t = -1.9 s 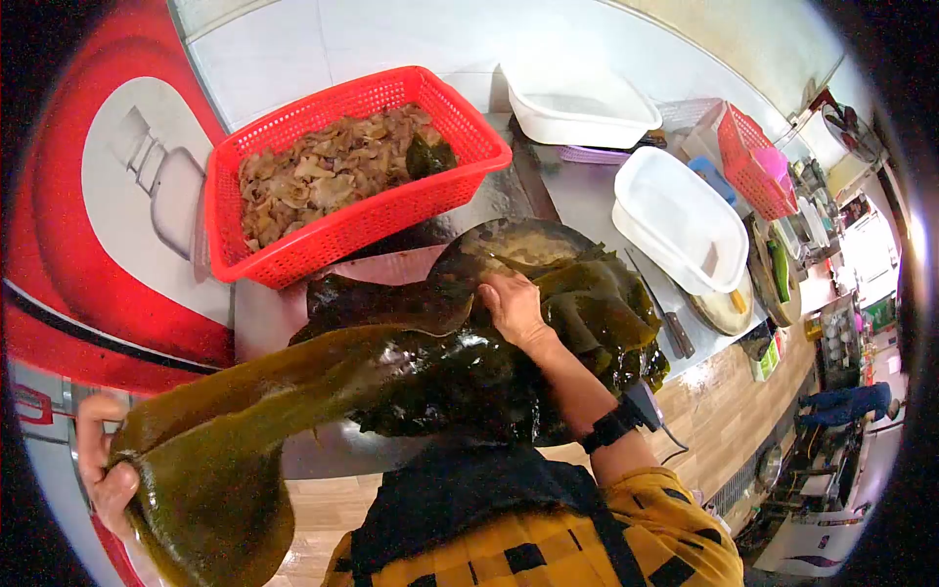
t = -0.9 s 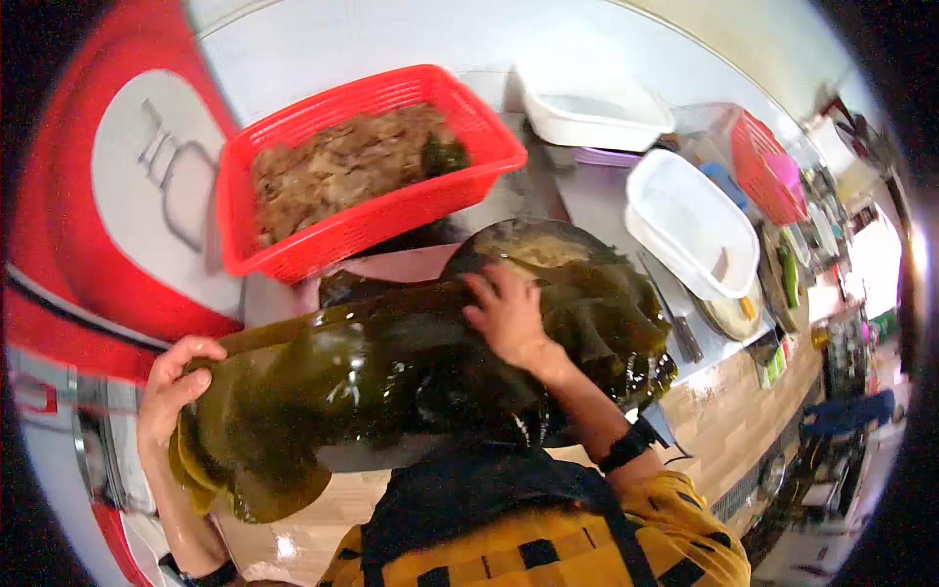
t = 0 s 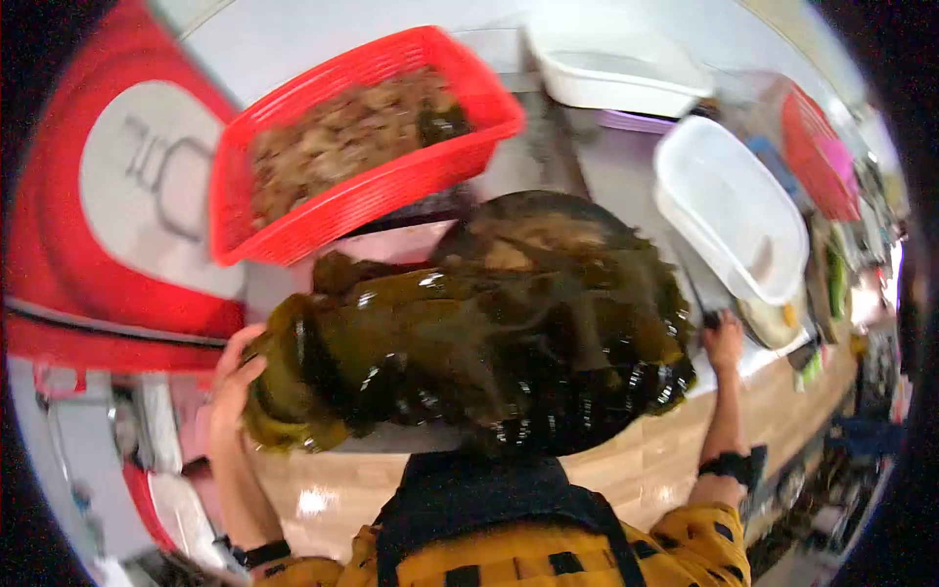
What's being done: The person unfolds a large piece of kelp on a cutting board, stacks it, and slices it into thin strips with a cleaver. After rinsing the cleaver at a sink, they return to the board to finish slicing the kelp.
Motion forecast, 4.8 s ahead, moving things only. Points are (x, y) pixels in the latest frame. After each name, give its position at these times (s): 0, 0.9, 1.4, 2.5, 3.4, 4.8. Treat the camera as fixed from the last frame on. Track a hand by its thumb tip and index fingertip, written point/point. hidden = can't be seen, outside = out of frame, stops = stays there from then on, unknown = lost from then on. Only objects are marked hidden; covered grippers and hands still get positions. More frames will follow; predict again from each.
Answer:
large dark green kelp sheets: (469, 349) (403, 348) (459, 335) (413, 349) (443, 322) (534, 329)
steel cleaver with dark handle: (697, 293) (386, 348) (314, 330) (314, 317) (637, 334) (695, 290)
left hand: (260, 364)/(261, 333) (241, 356)/(244, 326) (285, 373)/(279, 344) (174, 392)/(183, 373) (197, 294)/(242, 217) (415, 108)/(418, 88)
right hand: (710, 330)/(718, 312) (400, 430)/(397, 411) (329, 388)/(344, 380) (330, 369)/(343, 362) (587, 412)/(595, 396) (712, 359)/(716, 344)

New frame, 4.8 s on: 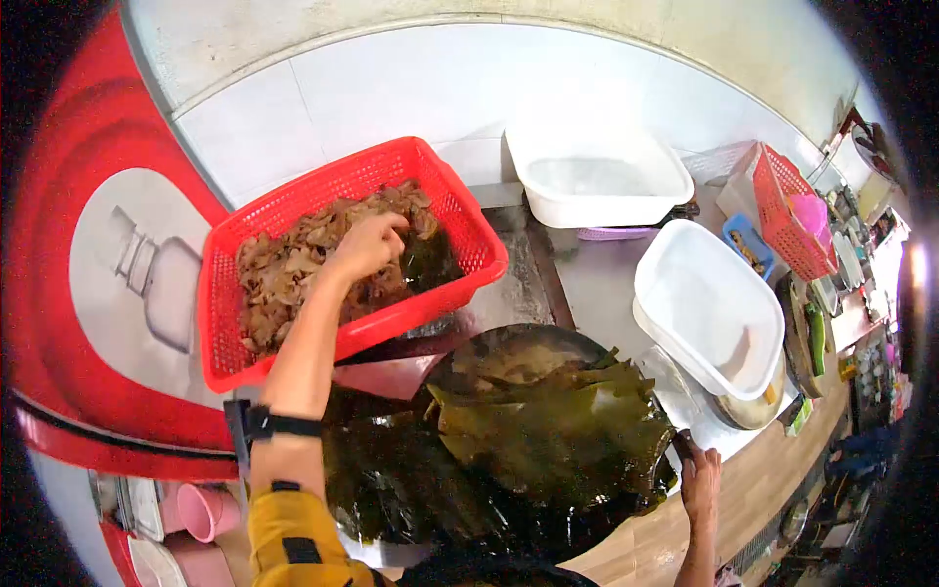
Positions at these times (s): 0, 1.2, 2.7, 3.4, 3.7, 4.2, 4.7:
large dark green kelp sheets: (506, 448) (506, 448) (515, 436) (507, 445) (514, 436) (519, 432) (519, 441)
steel cleaver with dark handle: (673, 404) (704, 442) stops
small dark green kelp piece: (427, 260) (506, 434) hidden hidden hidden hidden hidden
left hand: (400, 251)/(403, 224) (484, 416)/(497, 392) (484, 488)/(507, 456) (477, 475)/(481, 450) (468, 466)/(464, 444) (450, 431)/(447, 429) (438, 505)/(442, 504)
right hand: (690, 464)/(694, 450) (572, 445)/(560, 402) (666, 438)/(664, 450) (625, 411)/(625, 408) (654, 393)/(651, 397) (676, 353)/(671, 360) (659, 430)/(656, 426)

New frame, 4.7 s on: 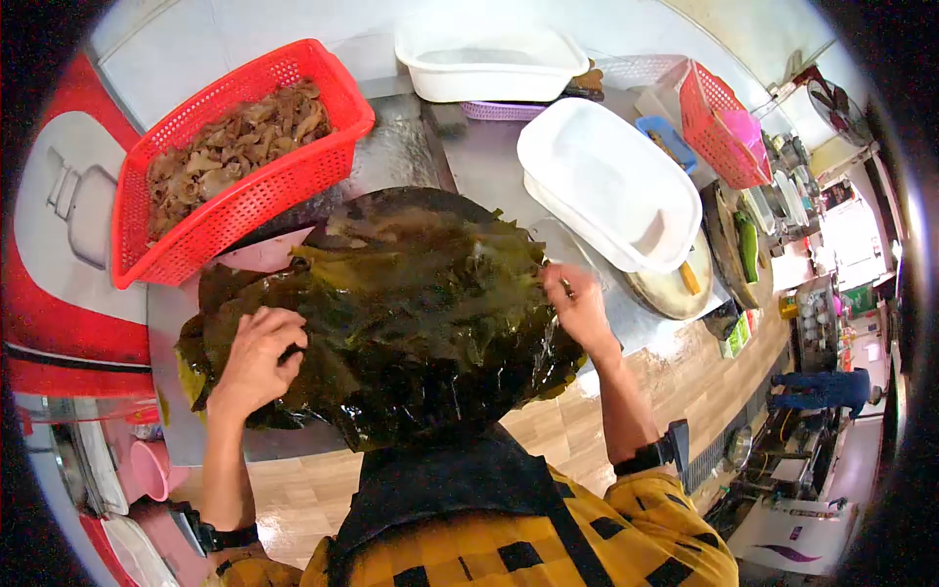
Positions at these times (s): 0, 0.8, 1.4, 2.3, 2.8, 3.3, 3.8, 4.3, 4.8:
large dark green kelp sheets: (418, 326) (404, 329) (397, 335) (393, 338) (389, 333) (375, 303) (350, 325) (342, 314) (388, 305)
left hand: (295, 355)/(296, 351) (371, 297)/(360, 248) (356, 309)/(347, 275) (351, 328)/(349, 275) (328, 321)/(333, 293) (304, 273)/(311, 258) (255, 334)/(254, 302) (230, 332)/(229, 318) (267, 276)/(255, 265)
right hand: (546, 284)/(542, 279) (449, 281)/(432, 224) (464, 280)/(445, 234) (470, 284)/(455, 260) (467, 280)/(439, 259) (441, 258)/(395, 243) (443, 265)/(401, 254) (446, 260)/(405, 245) (441, 271)/(407, 252)

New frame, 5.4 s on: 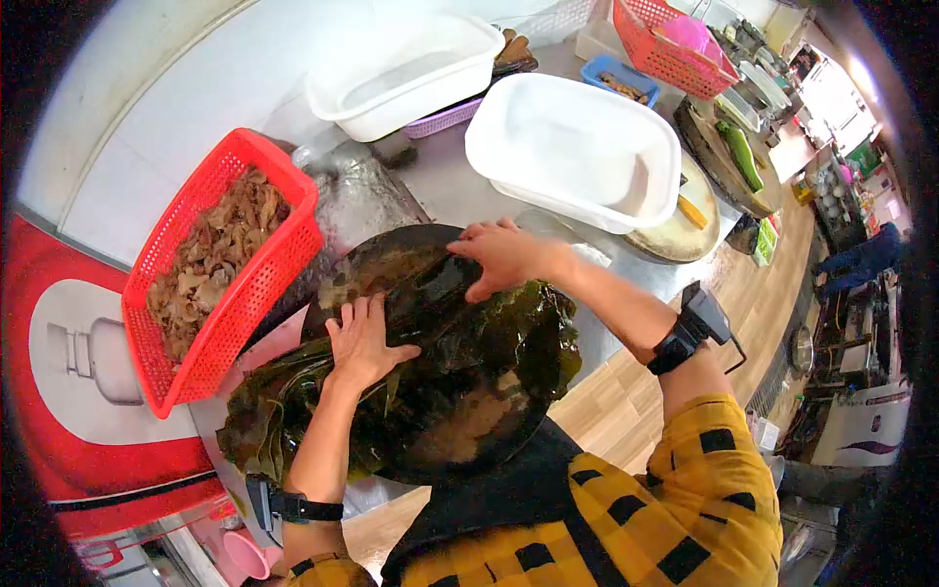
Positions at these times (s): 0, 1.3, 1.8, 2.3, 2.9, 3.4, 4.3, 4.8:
large dark green kelp sheets: (411, 360) (420, 347) (413, 352) (403, 368) (414, 361) (399, 366) (401, 372) (395, 373)
left hand: (412, 353)/(376, 295) (413, 354)/(404, 289) (414, 354)/(410, 288) (410, 351)/(408, 292) (411, 354)/(411, 292) (415, 354)/(411, 289) (392, 355)/(379, 298) (397, 352)/(395, 323)
right hand: (476, 290)/(454, 247) (467, 258)/(480, 248) (472, 247)/(477, 241) (474, 246)/(476, 236) (477, 243)/(488, 248) (504, 259)/(508, 265) (456, 309)/(425, 285) (457, 319)/(426, 301)

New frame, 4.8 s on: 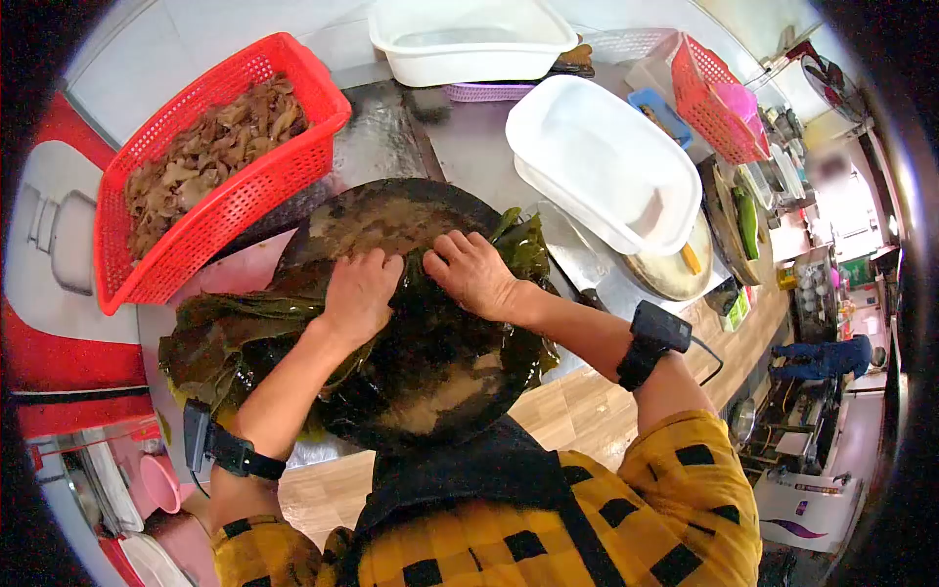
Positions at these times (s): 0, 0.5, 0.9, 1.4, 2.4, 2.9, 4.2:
large dark green kelp sheets: (374, 323) (357, 331) (367, 332) (358, 328) (314, 324) (284, 332) (362, 318)
left hand: (382, 301)/(390, 270) (382, 298)/(383, 263) (352, 318)/(354, 284) (315, 298)/(329, 272) (368, 303)/(370, 255) (374, 304)/(373, 255) (396, 325)/(389, 270)
right hand: (452, 285)/(429, 257) (446, 286)/(429, 268) (444, 290)/(422, 260) (434, 289)/(411, 259) (411, 306)/(379, 253) (418, 297)/(395, 256) (580, 337)/(592, 321)

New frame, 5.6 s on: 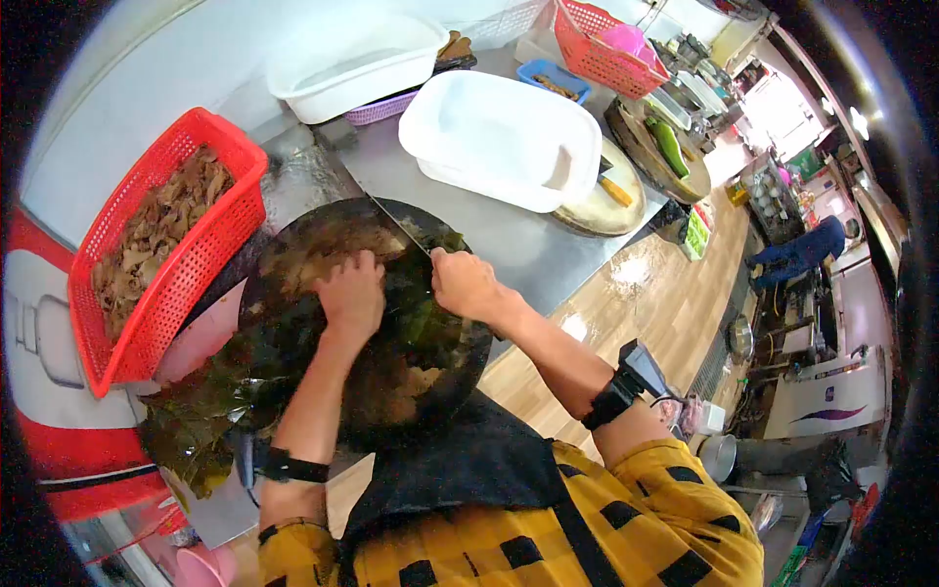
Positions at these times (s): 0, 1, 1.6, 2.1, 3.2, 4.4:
large dark green kelp sheets: (308, 349) (310, 349) (312, 351) (307, 353) (300, 349) (289, 354)
steel cleaver with dark handle: (406, 235) (400, 247) (396, 264) (371, 245) (398, 274) (386, 239)
left hand: (376, 272)/(363, 269) (381, 271)/(380, 262) (391, 277)/(388, 274) (390, 284)/(385, 278) (386, 280)/(382, 274) (367, 290)/(368, 280)
right hand: (443, 274)/(447, 267) (452, 293)/(452, 281) (443, 304)/(443, 297) (419, 290)/(419, 281) (443, 319)/(444, 303) (433, 292)/(432, 278)

